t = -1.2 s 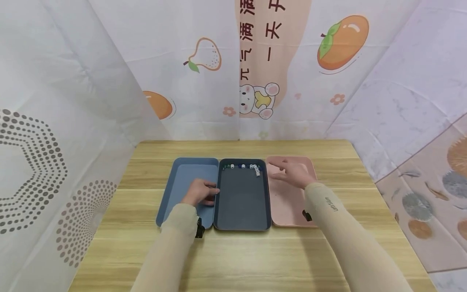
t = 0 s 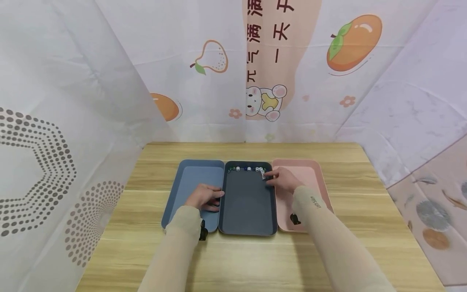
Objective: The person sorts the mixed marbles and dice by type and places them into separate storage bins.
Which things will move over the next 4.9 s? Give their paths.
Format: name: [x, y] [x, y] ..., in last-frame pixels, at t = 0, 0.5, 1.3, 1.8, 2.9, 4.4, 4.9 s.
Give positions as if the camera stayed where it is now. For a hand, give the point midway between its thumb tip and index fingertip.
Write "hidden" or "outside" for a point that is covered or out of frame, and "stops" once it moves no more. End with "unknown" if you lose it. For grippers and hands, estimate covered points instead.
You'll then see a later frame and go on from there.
white die: [264, 178] [263, 179] [265, 181] [264, 182] [275, 172] [290, 175] [290, 176]
right hand: [264, 180] [263, 181] [263, 182] [264, 184] [274, 173] [291, 179] [291, 180]

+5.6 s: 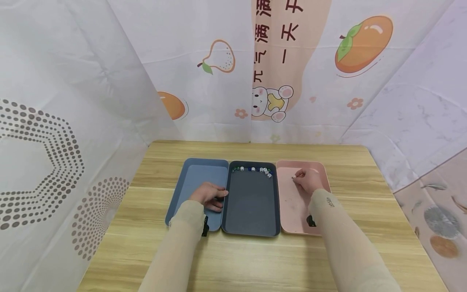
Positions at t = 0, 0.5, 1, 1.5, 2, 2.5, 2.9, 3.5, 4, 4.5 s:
right hand: [294, 181] [294, 181] [296, 176] [292, 172] [285, 168] [275, 170] [273, 172] [269, 176] stops

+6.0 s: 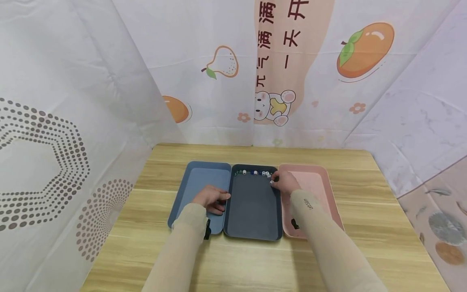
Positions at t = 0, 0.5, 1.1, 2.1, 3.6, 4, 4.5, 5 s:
white die: [271, 182] [271, 180] [276, 174] [291, 176] [300, 182] [300, 182] [299, 181] hidden
right hand: [271, 184] [270, 182] [275, 175] [290, 178] [299, 185] [299, 186] [298, 183] [293, 177]

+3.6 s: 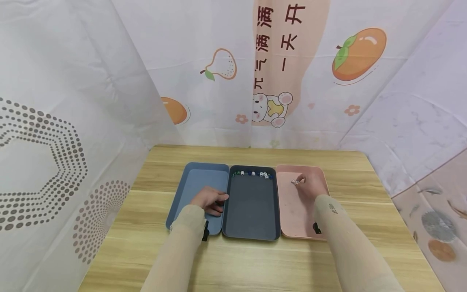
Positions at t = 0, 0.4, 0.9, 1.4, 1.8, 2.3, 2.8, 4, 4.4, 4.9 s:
right hand: [296, 186] [296, 187] [296, 183] [290, 177] [284, 175] [278, 174] [271, 176] [266, 179] [266, 180] [266, 183]

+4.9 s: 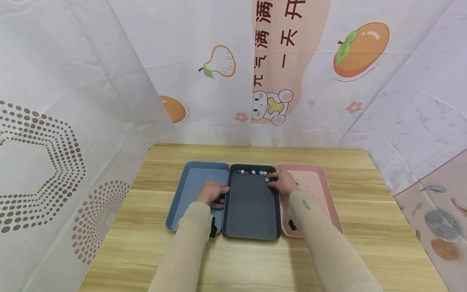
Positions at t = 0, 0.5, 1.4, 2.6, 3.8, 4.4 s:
white die: [267, 180] [267, 181] [267, 181] [285, 173] [293, 182] [294, 183]
right hand: [266, 182] [266, 183] [267, 183] [284, 173] [292, 186] [293, 188]

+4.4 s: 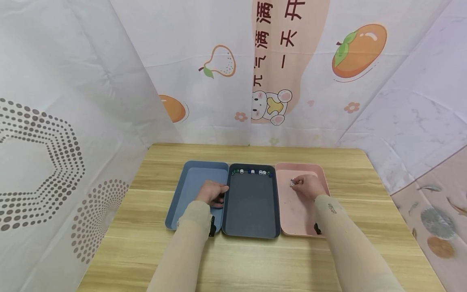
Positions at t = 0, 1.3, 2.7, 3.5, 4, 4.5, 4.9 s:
white die: [264, 173] [264, 173] [264, 173] [264, 173] [264, 175] [266, 182] [267, 183]
right hand: [292, 188] [287, 178] [270, 173] [265, 176] [264, 178] [266, 183] [266, 185]

